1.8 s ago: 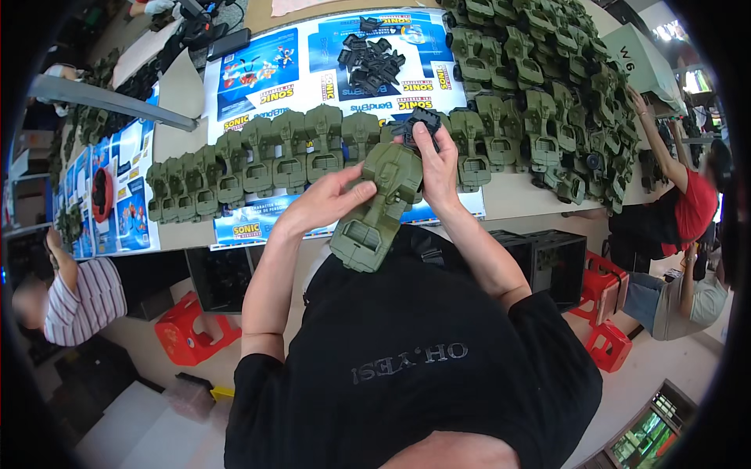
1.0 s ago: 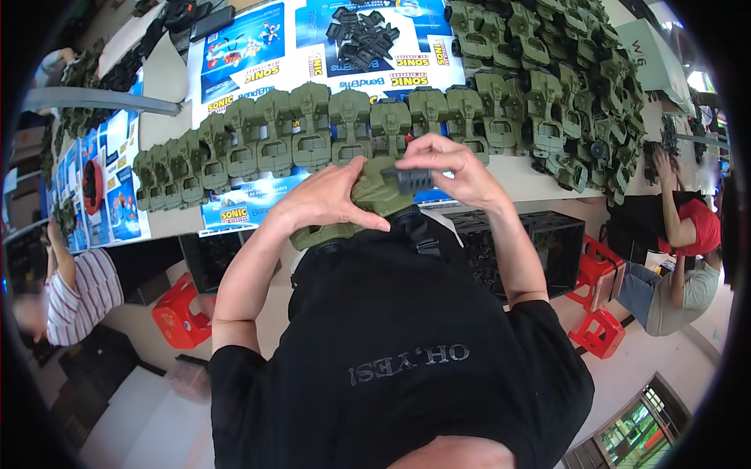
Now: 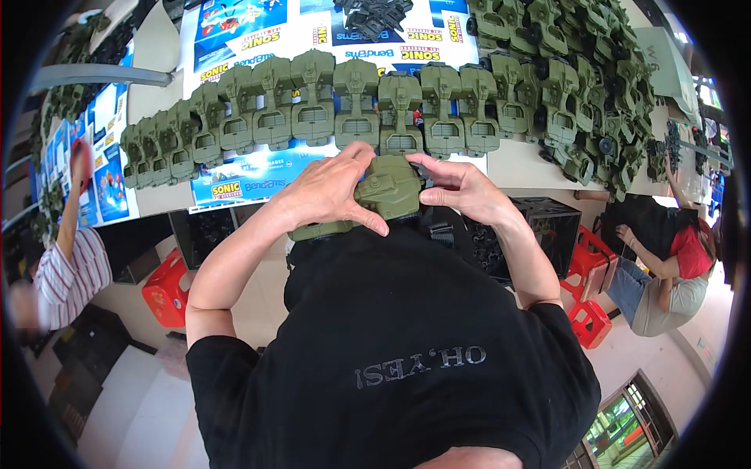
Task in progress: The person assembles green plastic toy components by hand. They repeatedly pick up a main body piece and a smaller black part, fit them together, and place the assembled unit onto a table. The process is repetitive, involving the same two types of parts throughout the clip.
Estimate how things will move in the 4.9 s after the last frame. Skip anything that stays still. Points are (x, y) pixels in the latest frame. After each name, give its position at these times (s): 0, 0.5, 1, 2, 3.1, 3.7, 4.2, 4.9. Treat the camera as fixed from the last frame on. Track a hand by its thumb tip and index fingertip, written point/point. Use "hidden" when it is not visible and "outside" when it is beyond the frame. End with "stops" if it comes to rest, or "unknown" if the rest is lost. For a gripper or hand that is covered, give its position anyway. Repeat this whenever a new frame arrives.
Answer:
green toy jeep: (364, 199) (366, 191) (372, 192) (371, 225) (362, 218) (400, 85) (591, 51) outside
black plastic bumper piece: (424, 178) (437, 156) (433, 154) (426, 220) (404, 214) (520, 85) (576, 18) hidden
left hand: (385, 235)/(370, 160) (398, 210)/(384, 148) (414, 204)/(387, 146) (372, 256)/(391, 184) (365, 257)/(378, 170) (409, 71)/(365, 53) (464, 89)/(449, 62) (395, 133)/(391, 129)
right hand: (421, 196)/(406, 159) (443, 172)/(430, 137) (437, 173)/(425, 137) (422, 142)/(376, 182) (387, 143)/(371, 180) (396, 164)/(435, 102) (581, 88)/(606, 76) outside

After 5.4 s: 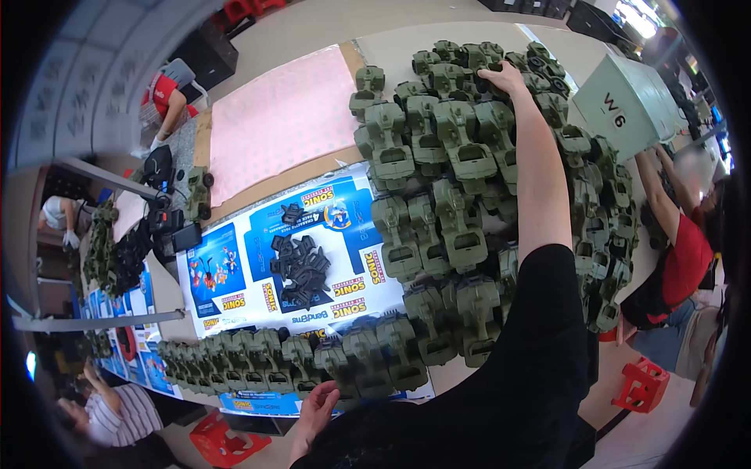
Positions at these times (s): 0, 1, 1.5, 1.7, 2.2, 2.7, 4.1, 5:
green toy jeep: (197, 193) (197, 193) (200, 187) (208, 197) (224, 202) (232, 331) (309, 437) (304, 447)
black plastic bumper piece: (291, 213) (291, 213) (291, 213) (291, 213) (296, 210) (294, 330) (300, 407) (317, 432)
left hand: (337, 391)/(334, 384) (215, 265)/(203, 255) (211, 202)/(201, 193) (227, 213)/(210, 197) (223, 206)/(229, 206) (242, 358)/(248, 329) (322, 447)/(300, 403) (324, 464)/(310, 412)
right hand: (477, 73)/(500, 65) (324, 233)/(332, 216) (332, 266)/(338, 257) (312, 212)/(321, 204) (305, 205)/(312, 200) (308, 322)/(310, 308) (309, 399)/(308, 393) (321, 411)/(321, 407)

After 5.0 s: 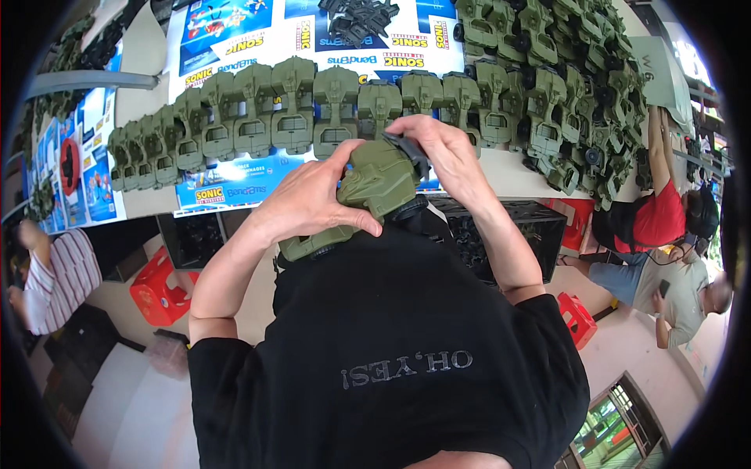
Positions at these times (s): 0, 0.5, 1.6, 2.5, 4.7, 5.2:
green toy jeep: (358, 199) (354, 201) (356, 208) (385, 231) (657, 124) (628, 31)
black plastic bumper piece: (408, 152) (418, 142) (414, 161) (430, 221) hidden hidden
left hand: (384, 234)/(363, 151) (393, 232)/(365, 167) (398, 231)/(353, 170) (379, 274)/(370, 195) (328, 166)/(319, 169) (400, 50)/(380, 54)
right hand: (423, 115)/(393, 134) (457, 102)/(400, 126) (428, 123)/(388, 139) (429, 168)/(374, 183) (642, 129)/(659, 138) (624, 39)/(635, 43)

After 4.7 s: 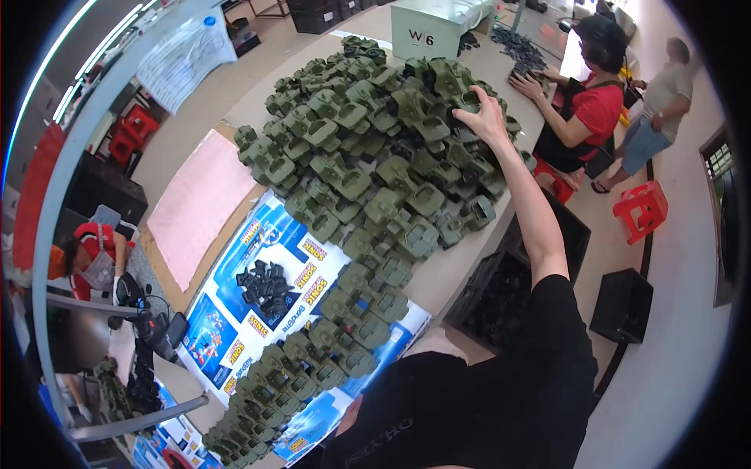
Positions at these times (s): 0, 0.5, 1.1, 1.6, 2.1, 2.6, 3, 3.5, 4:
green toy jeep: (455, 88) (380, 49) (377, 66) (386, 67) (393, 67) hidden hidden hidden hidden
left hand: (343, 384)/(343, 388) (294, 311)/(292, 317) (293, 294)/(290, 302) (296, 294)/(292, 302) (299, 294)/(293, 302) (337, 333)/(329, 337) (396, 388)/(394, 391) (292, 371)/(288, 376) (321, 341)/(296, 351)
right hand: (456, 113)/(472, 87) (386, 59)/(394, 44) (366, 71)/(385, 67) (381, 65)/(389, 64) (387, 63)/(389, 66) (390, 38)/(393, 39) (416, 41)/(412, 40) (316, 317)/(317, 311) (317, 265)/(317, 261)

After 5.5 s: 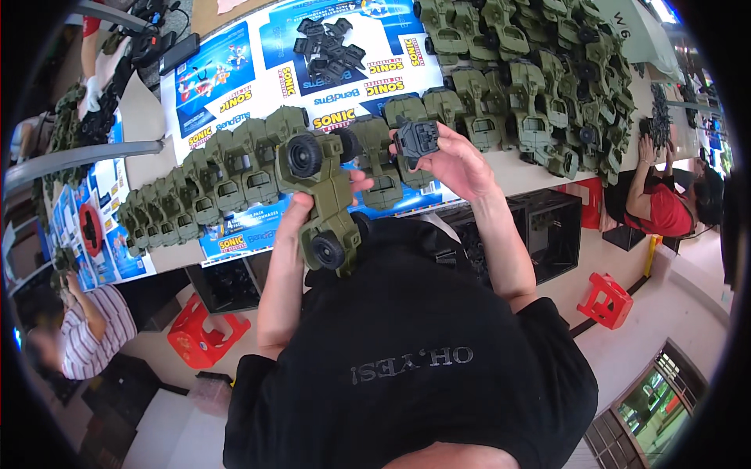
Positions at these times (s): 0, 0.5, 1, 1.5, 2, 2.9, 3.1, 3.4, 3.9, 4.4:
green toy jeep: (320, 199) (350, 203) (359, 205) (368, 218) (368, 216) (367, 221) (356, 220) (375, 225) (389, 257) (394, 280)
black plastic bumper piece: (417, 140) (407, 164) (392, 159) (410, 169) (413, 156) (408, 161) (408, 186) (419, 201) (440, 246) (436, 276)
left hand: (308, 198)/(347, 161) (366, 243)/(346, 155) (386, 239)/(348, 161) (388, 242)/(368, 162) (396, 220)/(375, 168) (394, 224)/(377, 173) (383, 242)/(371, 174) (389, 259)/(384, 183) (390, 280)/(395, 217) (363, 279)/(399, 239)
right hand: (443, 138)/(408, 122) (421, 146)/(397, 128) (410, 134)/(390, 130) (422, 153)/(390, 150) (434, 128)/(391, 144) (422, 141)/(387, 150) (411, 160)/(395, 169) (421, 150)/(379, 164) (437, 181)/(378, 216) (427, 241)/(382, 239)

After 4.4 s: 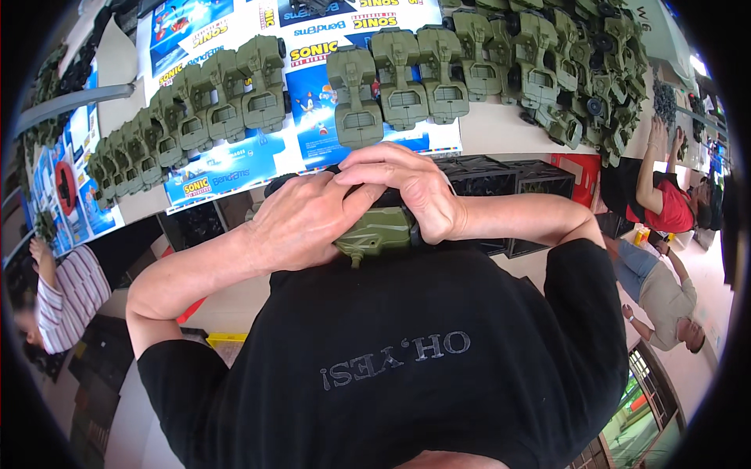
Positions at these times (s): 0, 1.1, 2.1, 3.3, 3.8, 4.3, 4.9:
green toy jeep: (366, 231) (482, 32) hidden hidden hidden hidden hidden
black plastic bumper piece: (414, 226) outside hidden hidden hidden hidden hidden
green toy jeep: (354, 96) hidden hidden (280, 84) (277, 105) (335, 132) (338, 147)
black plastic bumper piece: hidden hidden hidden outside (375, 2) (398, 84) (417, 79)
left hand: (328, 226)/(372, 179) (492, 52)/outside (375, 85)/(359, 72) (302, 87)/(269, 84) (300, 98)/(290, 89) (364, 163)/(337, 115) (369, 173)/(338, 119)
right hand: (407, 179)/(350, 174) (466, 103)/(515, 59) (623, 83)/(632, 80) outside outside (427, 108)/(424, 94) (458, 37)/(385, 65)

